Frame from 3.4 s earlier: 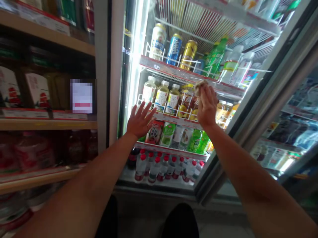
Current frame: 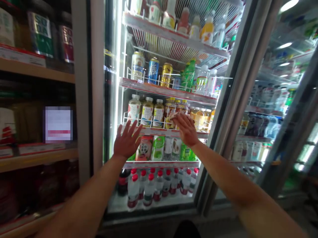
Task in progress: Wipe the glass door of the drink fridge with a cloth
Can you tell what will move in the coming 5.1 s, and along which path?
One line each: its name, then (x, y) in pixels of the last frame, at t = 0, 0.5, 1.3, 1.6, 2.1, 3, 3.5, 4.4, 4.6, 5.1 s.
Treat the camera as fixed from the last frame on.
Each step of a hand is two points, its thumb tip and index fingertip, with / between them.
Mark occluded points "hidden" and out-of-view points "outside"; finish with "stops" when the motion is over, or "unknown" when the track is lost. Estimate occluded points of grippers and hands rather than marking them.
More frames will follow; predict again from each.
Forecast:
beige cleaning cloth: (176, 116) (165, 111) (133, 102) (138, 114) (159, 141) (155, 156) (143, 163) (165, 157) (170, 163) (189, 162)
left hand: (140, 136)/(142, 125) (141, 136)/(142, 125) (141, 136)/(142, 125) (141, 136)/(142, 125) (141, 136)/(143, 125) (138, 149)/(141, 138) (136, 154)/(138, 144) stops
right hand: (180, 125)/(172, 117) (169, 122)/(161, 114) (146, 109)/(132, 104) (148, 121)/(137, 115) (168, 145)/(156, 142) (163, 164)/(153, 160) (151, 173)/(141, 168) (171, 167)/(163, 161) (176, 172)/(168, 166) (186, 172)/(188, 164)

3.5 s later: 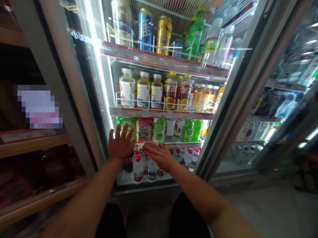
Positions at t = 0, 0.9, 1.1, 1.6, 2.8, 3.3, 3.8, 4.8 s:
beige cleaning cloth: (143, 146) (166, 140) (171, 146) (191, 144) (204, 100) (176, 91) (149, 87) (184, 51)
left hand: (134, 138)/(134, 128) (135, 138)/(135, 127) (135, 138)/(135, 127) (134, 138)/(135, 127) (134, 138)/(136, 126) (134, 138)/(136, 127) (134, 139)/(136, 128) (138, 52)/(134, 22)
right hand: (152, 156)/(141, 152) (172, 149)/(163, 144) (177, 154)/(169, 149) (188, 154)/(190, 146) (199, 116)/(203, 105) (177, 109)/(172, 96) (158, 98)/(149, 89) (182, 73)/(182, 55)

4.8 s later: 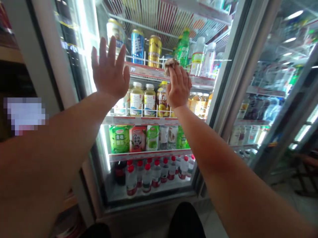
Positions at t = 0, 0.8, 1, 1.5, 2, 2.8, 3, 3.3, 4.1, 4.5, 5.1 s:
beige cleaning cloth: (171, 65) (166, 38) (148, 48) (149, 49) (141, 61) (166, 51) (153, 57) (161, 17) (137, 34) (151, 33) (147, 42)
left hand: (128, 66)/(124, 43) (130, 74)/(127, 47) (129, 74)/(127, 47) (132, 76)/(126, 46) (124, 72)/(125, 51) (130, 72)/(126, 49) stops
right hand: (170, 84)/(169, 68) (165, 59)/(161, 39) (153, 70)/(144, 54) (156, 68)/(148, 53) (149, 77)/(139, 65) (166, 69)/(164, 51) (156, 76)/(148, 60) (162, 42)/(156, 21) (143, 53)/(131, 36) (151, 54)/(143, 35) (150, 62)/(144, 46)

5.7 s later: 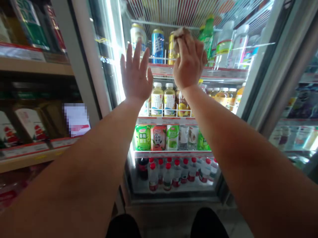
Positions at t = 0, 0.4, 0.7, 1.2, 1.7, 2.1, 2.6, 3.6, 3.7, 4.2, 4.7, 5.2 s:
beige cleaning cloth: (181, 36) (159, 49) (165, 41) (179, 49) (187, 50) (188, 53) (188, 54) (178, 96) (190, 87) (176, 99) (165, 85) (180, 80)
left hand: (153, 71)/(149, 48) (153, 71)/(148, 50) (153, 71)/(148, 50) (149, 72)/(151, 47) (151, 72)/(151, 49) (153, 72)/(148, 51) (153, 71)/(148, 49) (154, 70)/(149, 49) (153, 70)/(149, 50) (154, 71)/(149, 50) (152, 70)/(148, 51) (158, 75)/(148, 49)
right hand: (179, 55)/(172, 36) (166, 66)/(156, 54) (173, 57)/(161, 44) (187, 70)/(174, 57) (192, 68)/(182, 55) (191, 71)/(184, 57) (191, 71)/(187, 57) (184, 111)/(175, 103) (193, 99)/(188, 87) (181, 109)/(172, 102) (168, 99)/(159, 86) (177, 96)/(173, 81)

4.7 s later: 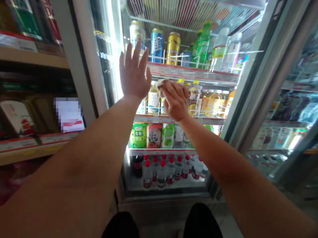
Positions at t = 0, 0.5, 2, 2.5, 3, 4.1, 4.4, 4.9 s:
beige cleaning cloth: (162, 84) (177, 81) (232, 84) (237, 91) (213, 84) (174, 40) (219, 27) (209, 40)
left hand: (151, 69)/(147, 50) (156, 74)/(148, 49) (142, 95)/(147, 78) stops
right hand: (165, 98)/(157, 85) (174, 95)/(170, 81) (224, 94)/(231, 81) (227, 101)/(234, 89) (211, 96)/(210, 83) (177, 63)/(169, 47) (208, 44)/(217, 27) (200, 57)/(203, 39)

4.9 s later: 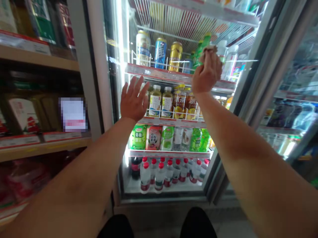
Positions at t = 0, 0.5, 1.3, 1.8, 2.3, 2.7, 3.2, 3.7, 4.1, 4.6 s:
beige cleaning cloth: (209, 52) (191, 63) (191, 72) (191, 78) (183, 84) (170, 95) (163, 118) (162, 129) (153, 159) (146, 150)
right hand: (201, 65)/(204, 50) (189, 80)/(186, 64) (189, 87)/(186, 71) (187, 91)/(185, 75) (183, 97)/(179, 84) (172, 108)/(164, 98) (169, 128)/(159, 123) (170, 137)/(159, 134) (160, 166)/(150, 163) (151, 161)/(141, 157)

